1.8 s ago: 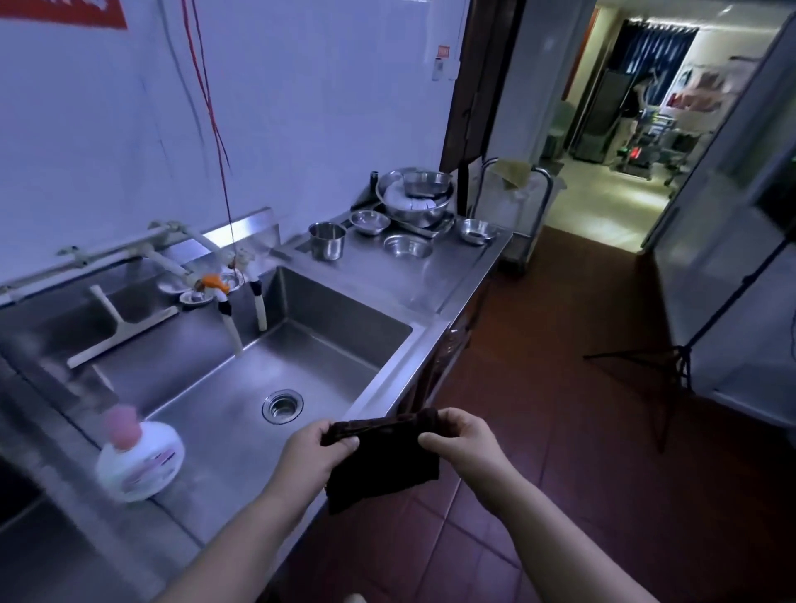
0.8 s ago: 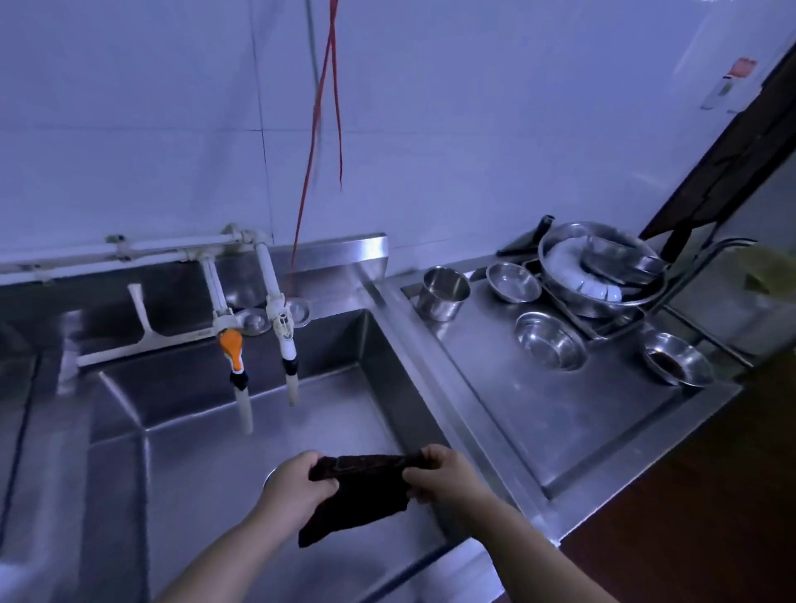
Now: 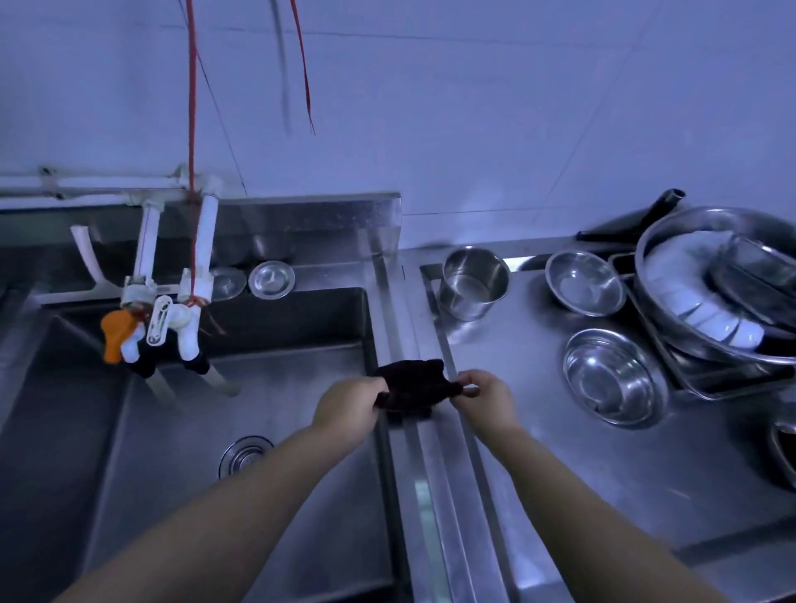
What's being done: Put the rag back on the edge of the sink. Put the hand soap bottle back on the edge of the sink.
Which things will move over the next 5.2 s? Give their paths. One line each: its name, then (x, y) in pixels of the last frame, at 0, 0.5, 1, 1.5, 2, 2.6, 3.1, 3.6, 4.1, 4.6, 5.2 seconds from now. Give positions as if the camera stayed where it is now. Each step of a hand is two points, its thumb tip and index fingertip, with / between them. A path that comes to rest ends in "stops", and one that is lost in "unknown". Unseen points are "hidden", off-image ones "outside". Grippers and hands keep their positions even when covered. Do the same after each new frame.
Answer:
dark brown rag: (414, 384) (414, 417) (410, 436) (408, 429) stops
white soap bottle with pink pump: outside outside outside outside outside outside (281, 439) (305, 269) (311, 255) stops
left hand: (372, 396)/(382, 397) (358, 499)/(386, 480) (338, 530)/(363, 521) (74, 591)/(110, 548) outside outside (91, 480)/(116, 471) (171, 431)/(189, 427) (185, 421)/(200, 421) (133, 451)/(156, 442) outside
right hand: (458, 398)/(455, 393) (476, 451)/(461, 449) (458, 501)/(435, 487) (233, 493)/(214, 489) outside outside (250, 398)/(262, 400) (294, 240)/(307, 239) (301, 216)/(311, 217) (265, 274)/(265, 277) outside

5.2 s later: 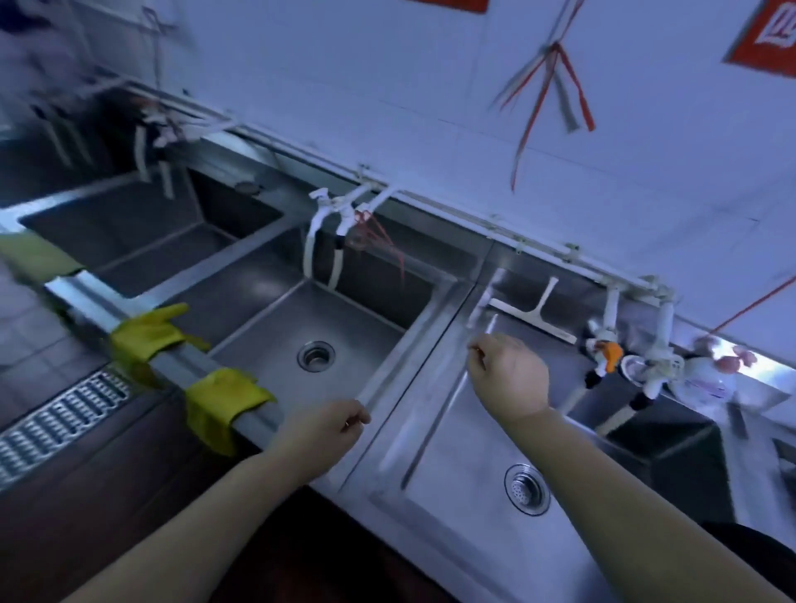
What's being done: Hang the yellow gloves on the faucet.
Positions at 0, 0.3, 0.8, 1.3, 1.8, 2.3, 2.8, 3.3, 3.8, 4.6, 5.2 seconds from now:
yellow rubber glove: (149, 339) (149, 339) (149, 339) (149, 339) (168, 360) (165, 357) (185, 373) (277, 416) (443, 573) (597, 461) (677, 398)
yellow rubber glove: (224, 403) (224, 403) (224, 403) (224, 403) (212, 415) (200, 392) (176, 382) (270, 427) (465, 585) (639, 471) (721, 398)
left hand: (360, 417)/(371, 412) (145, 438)/(160, 430) (70, 412)/(89, 405) (115, 324)/(125, 319) (138, 304)/(128, 308) (151, 297)/(138, 299) (208, 304)/(196, 304) (313, 377)/(309, 379) (496, 541)/(507, 547) (652, 432)/(660, 426) (655, 377)/(659, 375)
right hand: (483, 352)/(479, 369) (280, 362)/(290, 379) (221, 347)/(227, 359) (214, 347)/(222, 354) (198, 357)/(219, 360) (218, 346)/(215, 347) (198, 318)/(186, 325) (281, 407)/(289, 395) (510, 587)/(541, 501) (667, 443)/(690, 445) (759, 376)/(792, 374)

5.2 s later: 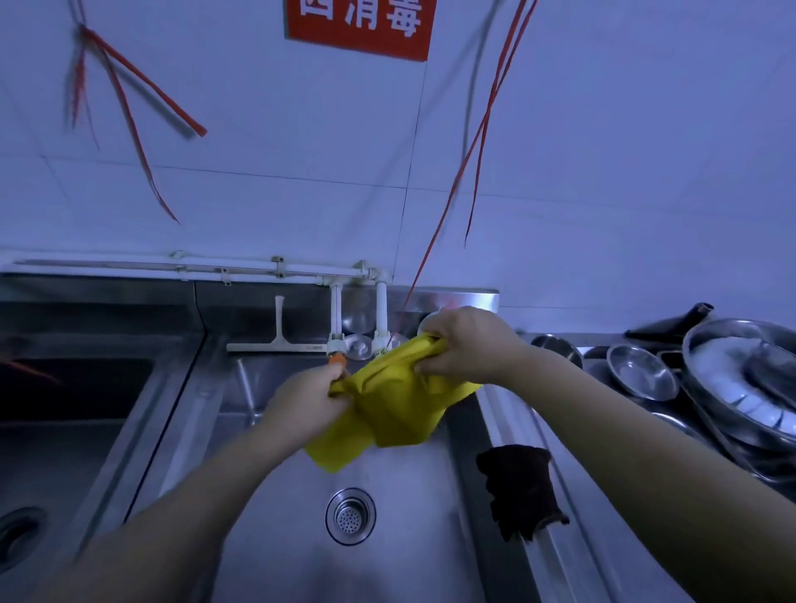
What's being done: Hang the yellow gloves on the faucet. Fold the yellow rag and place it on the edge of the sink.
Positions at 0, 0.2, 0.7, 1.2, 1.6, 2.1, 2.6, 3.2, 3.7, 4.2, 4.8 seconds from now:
yellow rubber glove: (373, 410) (386, 334) (437, 319) (426, 339) (414, 333) (415, 315) stops
yellow rubber glove: (400, 395) (407, 335) (441, 320) (429, 340) (417, 334) (415, 315) stops
left hand: (349, 397)/(349, 396) (349, 305)/(358, 302) (405, 274)/(420, 273) (408, 293)/(424, 289) (399, 294)/(406, 292) (287, 342)/(297, 339) outside unknown
right hand: (414, 364)/(435, 350) (427, 316)/(451, 314) (462, 302)/(487, 305) (452, 319)/(471, 323) (453, 326)/(463, 310) (342, 337)/(332, 331) outside unknown

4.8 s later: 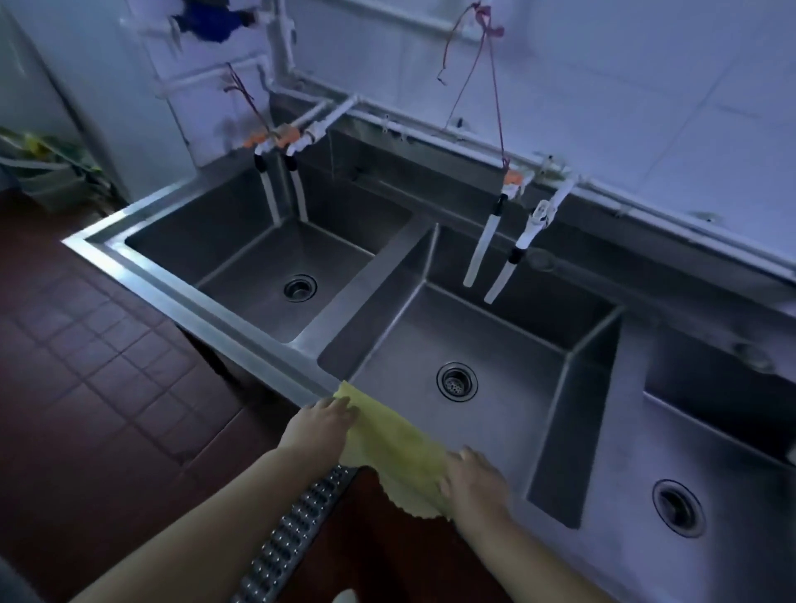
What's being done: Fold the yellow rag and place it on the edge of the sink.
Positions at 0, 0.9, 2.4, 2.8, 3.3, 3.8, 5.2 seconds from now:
yellow-green rag: (392, 450) (412, 400) (435, 482) (461, 481) (523, 429) outside outside
left hand: (340, 424)/(360, 396) (371, 357)/(375, 356) (410, 499)/(361, 461) (445, 496)/(437, 493) (511, 439)/(520, 410) outside outside
right hand: (439, 469)/(442, 463) (487, 407)/(488, 404) (451, 453)/(459, 453) (483, 442)/(481, 429) (586, 443)/(584, 411) outside unknown

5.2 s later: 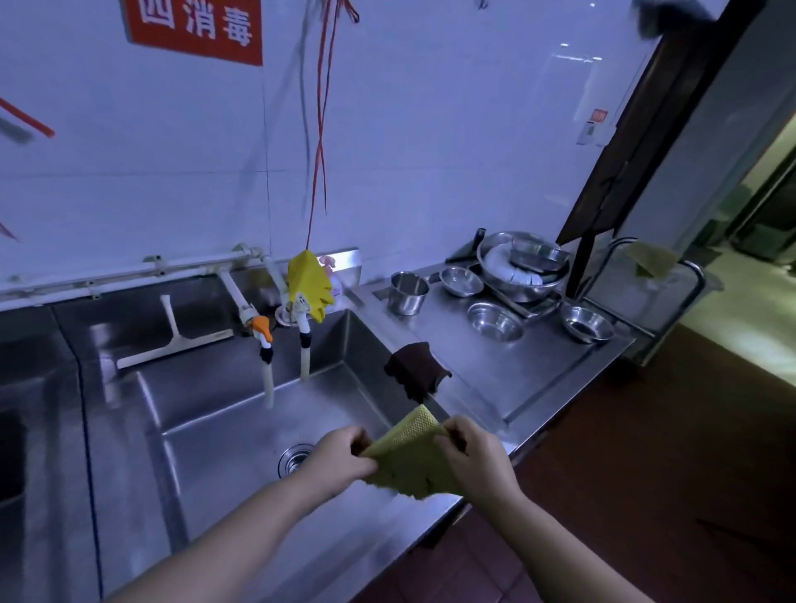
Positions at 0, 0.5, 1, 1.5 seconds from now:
yellow-green rag: (410, 456) (393, 361) (398, 309) (382, 317)
left hand: (376, 467)/(369, 459) (378, 375)/(374, 373) (375, 312)/(367, 309) (376, 331)/(366, 319)
right hand: (436, 436)/(438, 441) (413, 337)/(415, 340) (409, 295)/(409, 292) (402, 318)/(387, 308)

